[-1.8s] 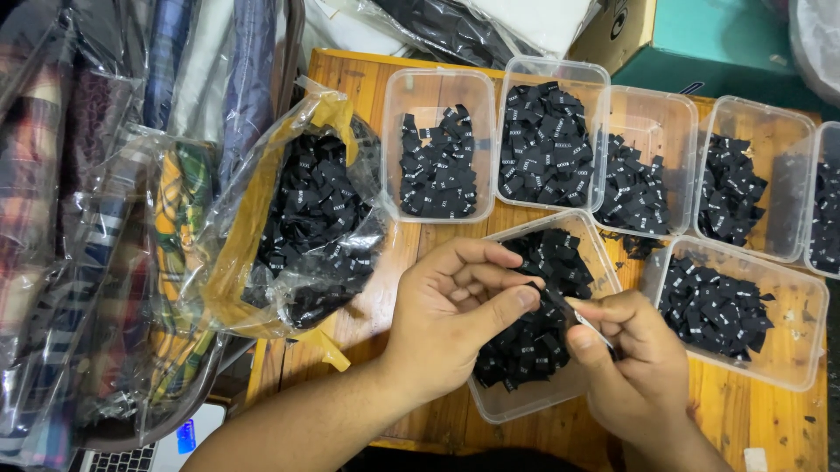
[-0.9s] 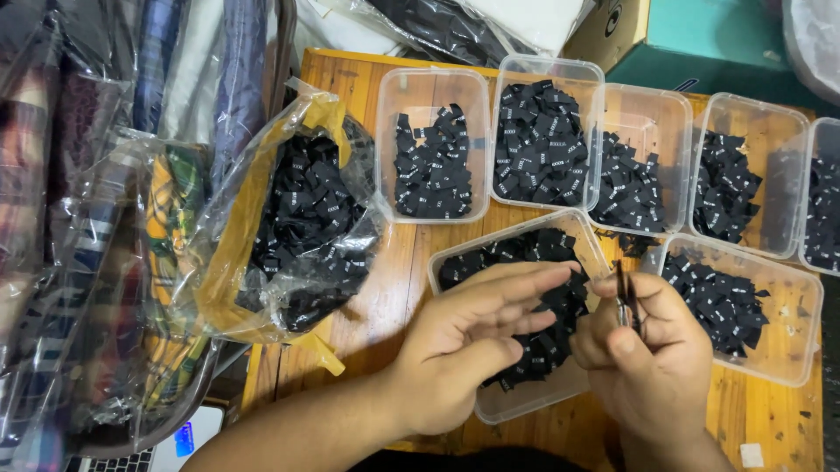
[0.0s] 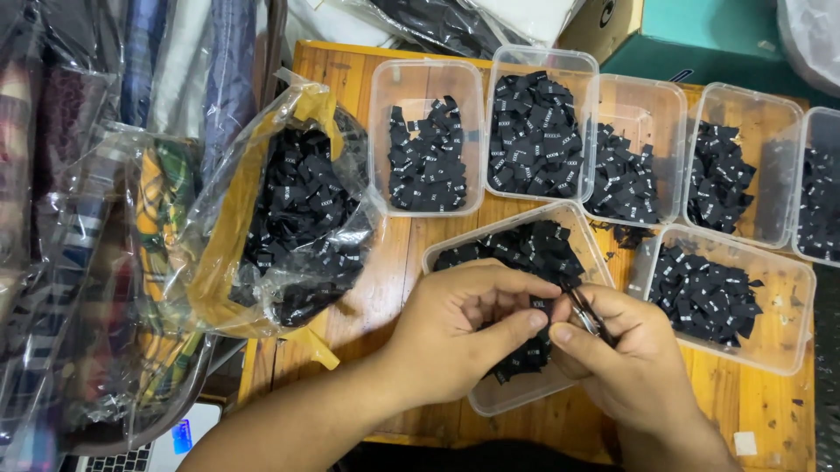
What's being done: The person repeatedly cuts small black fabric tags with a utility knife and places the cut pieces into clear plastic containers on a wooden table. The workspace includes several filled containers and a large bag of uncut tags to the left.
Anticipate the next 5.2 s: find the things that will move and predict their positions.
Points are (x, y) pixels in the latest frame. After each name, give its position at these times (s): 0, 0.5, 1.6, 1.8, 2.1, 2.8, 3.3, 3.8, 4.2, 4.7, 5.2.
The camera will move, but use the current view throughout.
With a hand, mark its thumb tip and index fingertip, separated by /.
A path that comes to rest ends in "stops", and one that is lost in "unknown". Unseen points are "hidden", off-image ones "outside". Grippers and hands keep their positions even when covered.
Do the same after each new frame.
black thread snips: (587, 315) (598, 295) (587, 307) (589, 304) (585, 302) (558, 326) (558, 333) (558, 335) (554, 339) (552, 340) (566, 325)
small black fabric tag: (541, 307) (546, 293) (547, 315) (547, 316) (526, 277) (518, 296) (520, 308) (525, 312) (523, 314) (520, 320) (520, 296)
left hand: (541, 316)/(556, 292) (532, 300)/(523, 291) (544, 321)/(532, 291) (545, 323)/(537, 293) (518, 292)/(526, 255) (507, 287)/(515, 286) (514, 299)/(518, 305) (517, 305)/(521, 311) (515, 303)/(517, 316) (516, 304)/(516, 317) (507, 290)/(512, 292)
right hand: (554, 327)/(559, 336) (571, 311)/(560, 299) (559, 320)/(554, 322) (566, 317)/(557, 321) (609, 313)/(555, 299) (551, 345)/(532, 302) (552, 359)/(527, 314) (549, 358)/(538, 319) (547, 363)/(533, 327) (542, 358)/(529, 333) (557, 343)/(546, 308)

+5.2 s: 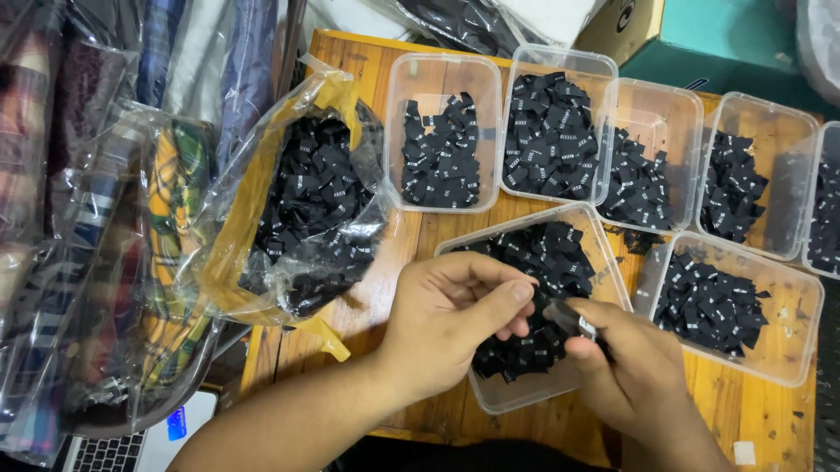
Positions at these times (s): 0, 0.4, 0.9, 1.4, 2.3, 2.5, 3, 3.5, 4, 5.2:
black thread snips: (581, 326) (575, 314) (572, 317) (568, 317) (567, 318) (566, 318) (565, 320) (563, 323) (563, 322) (583, 310)
left hand: (528, 288)/(531, 291) (533, 290)/(538, 276) (537, 301)/(539, 293) (534, 298)/(534, 291) (533, 300)/(536, 300) (534, 301)/(536, 301) (534, 302)/(539, 299) (533, 303)/(538, 303) (535, 304)/(538, 304) (542, 309)/(545, 305)
right hand: (573, 345)/(560, 309) (579, 328)/(550, 318) (573, 333)/(555, 329) (567, 330)/(550, 325) (567, 331)/(550, 330) (567, 332)/(550, 326) (568, 335)/(549, 329) (567, 338)/(551, 334) (568, 336)/(553, 336) (593, 325)/(575, 348)

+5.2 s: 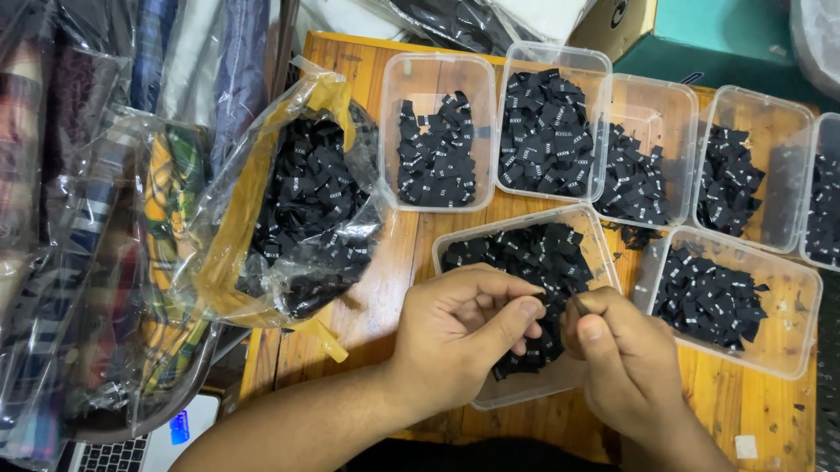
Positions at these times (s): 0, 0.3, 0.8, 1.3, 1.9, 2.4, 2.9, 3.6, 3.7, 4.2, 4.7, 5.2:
black thread snips: (579, 305) (657, 276) (714, 271) (724, 286) (717, 284) (687, 287) (684, 287) (601, 306) (596, 306) (575, 345) (581, 308) (568, 317)
small black fabric tag: (545, 299) (537, 283) (512, 245) (472, 187) hidden hidden hidden hidden hidden hidden hidden hidden
left hand: (536, 305)/(540, 301) (528, 295)/(538, 276) (507, 270)/(514, 234) (454, 196)/(464, 185) (468, 212)/(483, 200) (489, 312)/(471, 314) (494, 312)/(477, 311) (531, 299)/(533, 292) (534, 300)/(535, 294) (546, 313)/(547, 301) (528, 293)/(539, 287) (529, 300)/(534, 300)
right hand: (589, 320)/(571, 344) (665, 274)/(634, 304) (755, 278)/(683, 252) (755, 299)/(689, 269) (742, 299)/(680, 269) (701, 308)/(654, 276) (694, 308)/(650, 279) (558, 312)/(565, 299) (558, 311)/(564, 306) (540, 332)/(553, 318) (591, 314)/(557, 336) (567, 331)/(556, 331)

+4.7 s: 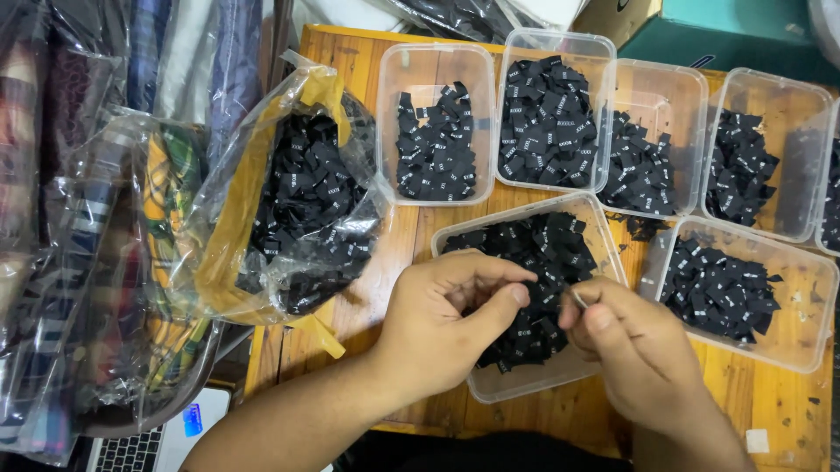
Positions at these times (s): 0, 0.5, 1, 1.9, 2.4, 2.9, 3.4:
black thread snips: (580, 303) (568, 312) (564, 315) (629, 286) (601, 307) (589, 288) (556, 307)
left hand: (524, 288)/(536, 282) (524, 296)/(530, 295) (527, 301)/(528, 304) (525, 311)/(562, 266) (544, 322)/(557, 257) (525, 301)/(516, 287) (520, 292)/(527, 279)
right hand: (590, 309)/(557, 331) (566, 326)/(556, 326) (565, 326)/(560, 334) (606, 311)/(580, 283) (558, 314)/(571, 331) (610, 304)/(561, 317) (561, 321)/(538, 326)

